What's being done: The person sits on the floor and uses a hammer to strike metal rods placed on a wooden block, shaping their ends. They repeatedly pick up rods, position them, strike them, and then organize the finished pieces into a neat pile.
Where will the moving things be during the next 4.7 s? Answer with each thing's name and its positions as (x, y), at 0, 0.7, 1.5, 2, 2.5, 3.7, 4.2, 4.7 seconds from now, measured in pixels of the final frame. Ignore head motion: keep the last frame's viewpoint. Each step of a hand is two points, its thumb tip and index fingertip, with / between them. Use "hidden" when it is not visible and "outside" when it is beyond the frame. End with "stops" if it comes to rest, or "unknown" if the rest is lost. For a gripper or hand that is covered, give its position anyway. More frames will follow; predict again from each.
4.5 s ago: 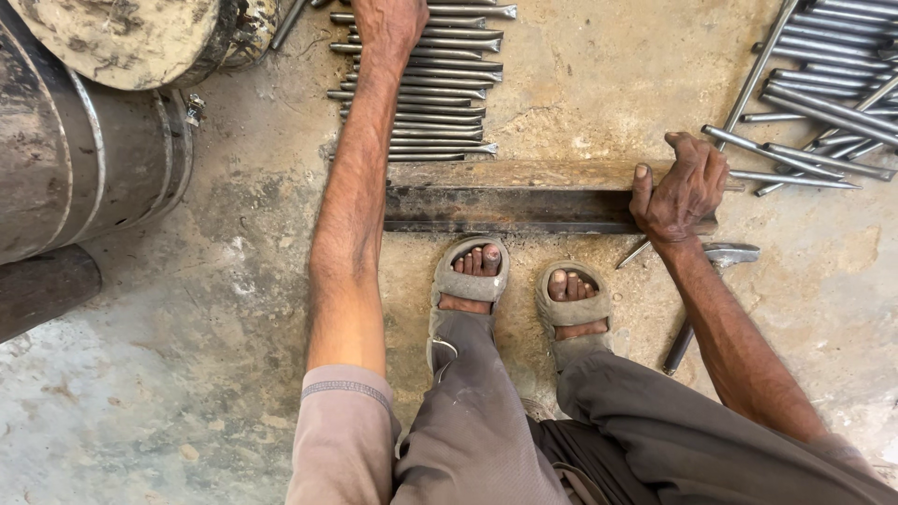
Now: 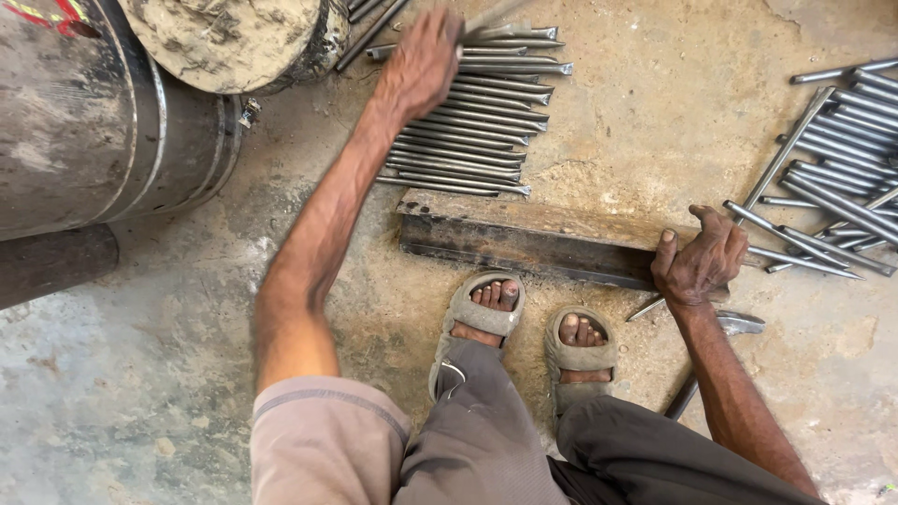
steel rod with flattened end: (484, 18) (465, 95) stops

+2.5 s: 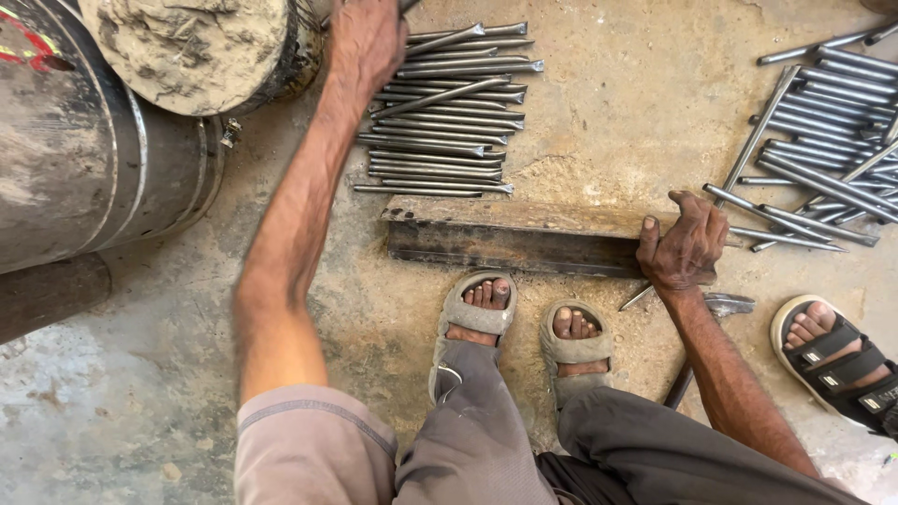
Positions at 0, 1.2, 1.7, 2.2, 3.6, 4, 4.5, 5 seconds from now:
right hand: (652, 218)/(678, 194) (652, 216)/(678, 195) (652, 218)/(678, 195) (652, 219)/(677, 196) outside outside outside outside

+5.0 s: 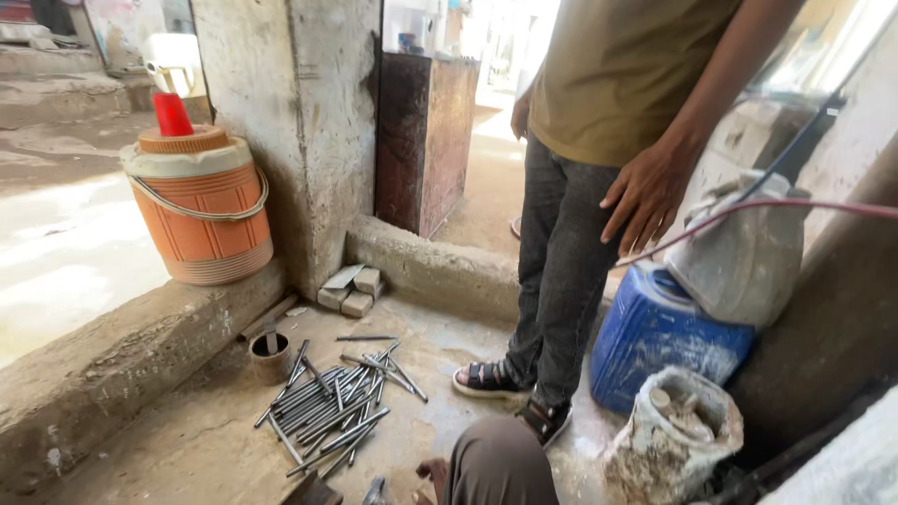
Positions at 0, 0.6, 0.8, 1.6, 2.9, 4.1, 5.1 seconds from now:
metal hammer with dark handle: (376, 494) (376, 494) (376, 494) (376, 494) outside outside outside
rusty steel rail block: (309, 492) (309, 492) (309, 492) outside outside stops
steel rod with flattened end: hidden hidden hidden (336, 451) (336, 451) (375, 455) hidden
right hand: (528, 351)/(523, 323) (399, 488)/(404, 464) (382, 500)/(388, 476) (302, 498)/(330, 476) outside (377, 458)/(379, 458) (354, 477)/(359, 469)

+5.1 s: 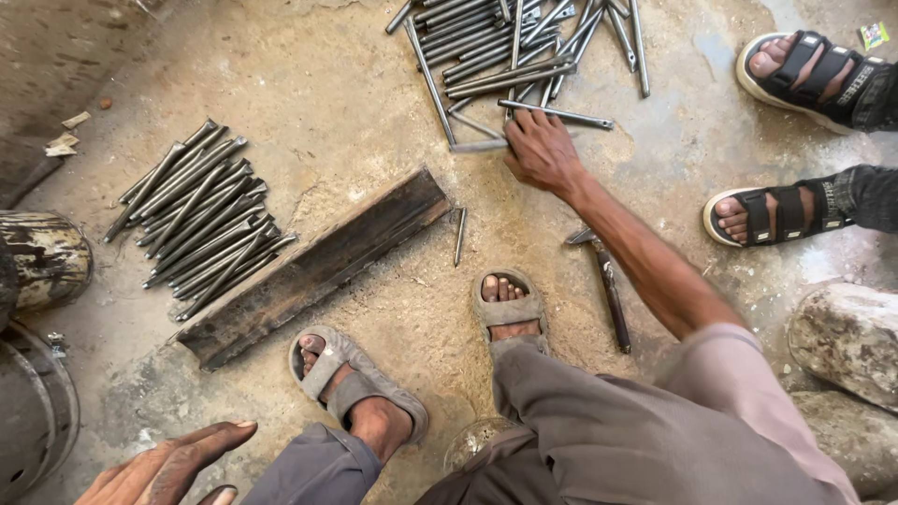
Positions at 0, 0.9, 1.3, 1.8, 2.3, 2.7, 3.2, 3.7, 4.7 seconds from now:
steel rod with flattened end: (505, 143) (587, 226) (587, 226) (587, 226) (587, 226) (587, 226) (587, 226) hidden hidden
steel rod with flattened end: (556, 114) (548, 114) (535, 108) (548, 139) (646, 155) (616, 170) (586, 189) (581, 210) (581, 210)
steel rod with flattened end: (547, 87) (547, 87) (537, 132) (551, 155) (648, 137) (634, 131) (586, 193) (586, 218) (586, 218)
steel rod with flattened end: hidden hidden hidden hidden (522, 114) (522, 114) (522, 114) (522, 114) (538, 138)
left hand: (236, 482)/(241, 427) (232, 480)/(226, 421) (236, 475)/(235, 418) (224, 459)/(231, 415) (206, 415)/(244, 405) (205, 446)/(233, 405) (233, 464)/(241, 401) (272, 439)/(270, 361) (460, 200)/(443, 137)
right hand: (512, 155)/(521, 145) (553, 125)/(561, 104) (533, 110)/(551, 107) (537, 128)/(548, 138) (641, 142)/(628, 137) (613, 140)/(614, 142) (546, 202)/(563, 188) (541, 147)/(541, 129) (561, 153)/(566, 141)

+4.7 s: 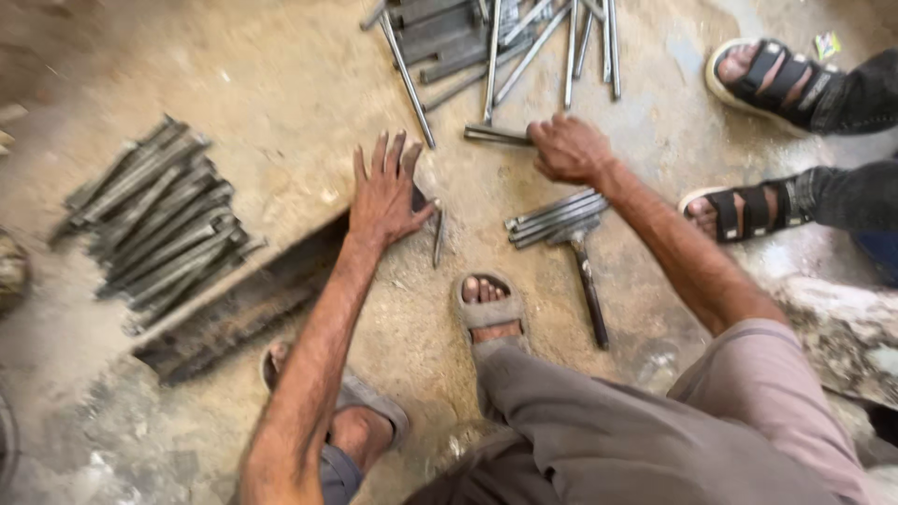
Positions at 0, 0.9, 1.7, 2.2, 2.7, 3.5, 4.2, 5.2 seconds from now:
metal hammer with dark handle: (586, 283) (586, 283) (581, 302) (584, 310) stops
steel rod with flattened end: (516, 137) (546, 186) (553, 182) stops
steel rod with flattened end: (519, 133) (544, 167) (553, 127) stops
left hand: (438, 201)/(421, 136) (433, 212)/(422, 151) (431, 220)/(417, 163) (429, 217)/(414, 173) (496, 239)/(511, 216) (544, 264)/(539, 236) (544, 258)/(537, 229) (538, 239)/(539, 210)
right hand: (539, 153)/(543, 141) (576, 181)/(569, 158) (577, 266)/(590, 265) (580, 276)/(595, 275) (578, 257)/(586, 237) (589, 242)/(582, 219) (588, 225)/(582, 209) (551, 145)/(554, 121)

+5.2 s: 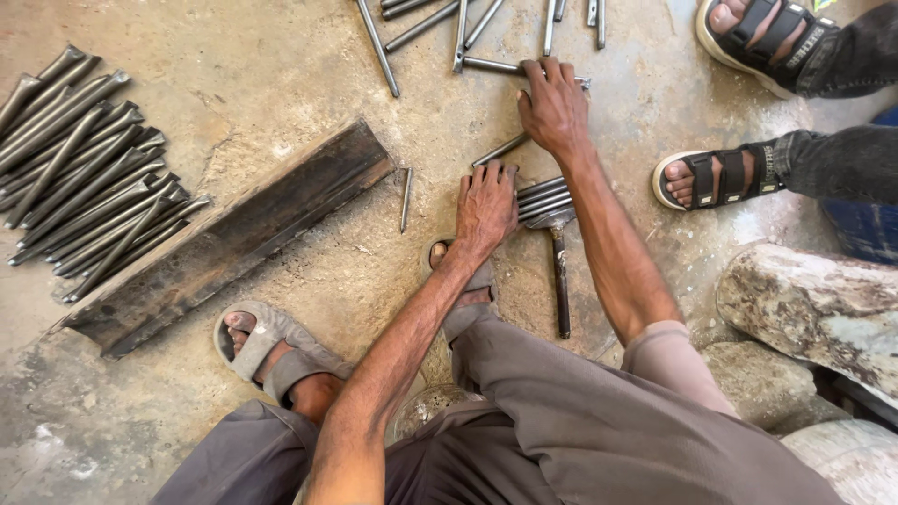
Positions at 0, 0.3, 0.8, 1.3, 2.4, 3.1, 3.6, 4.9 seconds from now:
steel rod with flattened end: (516, 142) (517, 135) (534, 162) (523, 180) hidden hidden hidden hidden
steel rod with flattened end: (525, 70) (526, 125) (531, 146) (521, 172) hidden hidden hidden hidden
steel rod with flattened end: (483, 22) (483, 22) (483, 22) (483, 22) (483, 22) (483, 22) (524, 39) (533, 189)
steel rod with flattened end: (549, 25) (549, 25) (549, 25) (549, 25) (549, 25) outside (532, 39) (535, 195)
steel rod with flattened end: (460, 34) (460, 34) (460, 34) (460, 34) (548, 155) (524, 164) (524, 164) hidden
long steel rod: (379, 48) (379, 48) (379, 48) (379, 48) (547, 164) (529, 172) (529, 172) hidden
left hand: (508, 198)/(510, 167) (499, 158)/(509, 116) (506, 178)/(508, 152) (481, 121)/(468, 106) (506, 168)/(511, 160) (486, 56)/(478, 18) (502, 114)/(491, 93) (489, 203)/(486, 192)
right hand: (524, 95)/(527, 67) (534, 126)/(531, 115) (544, 157)/(551, 139) (496, 94)/(514, 87) (583, 161)/(577, 150) (537, 12)/outside (513, 76)/(508, 77) (565, 199)/(564, 185)

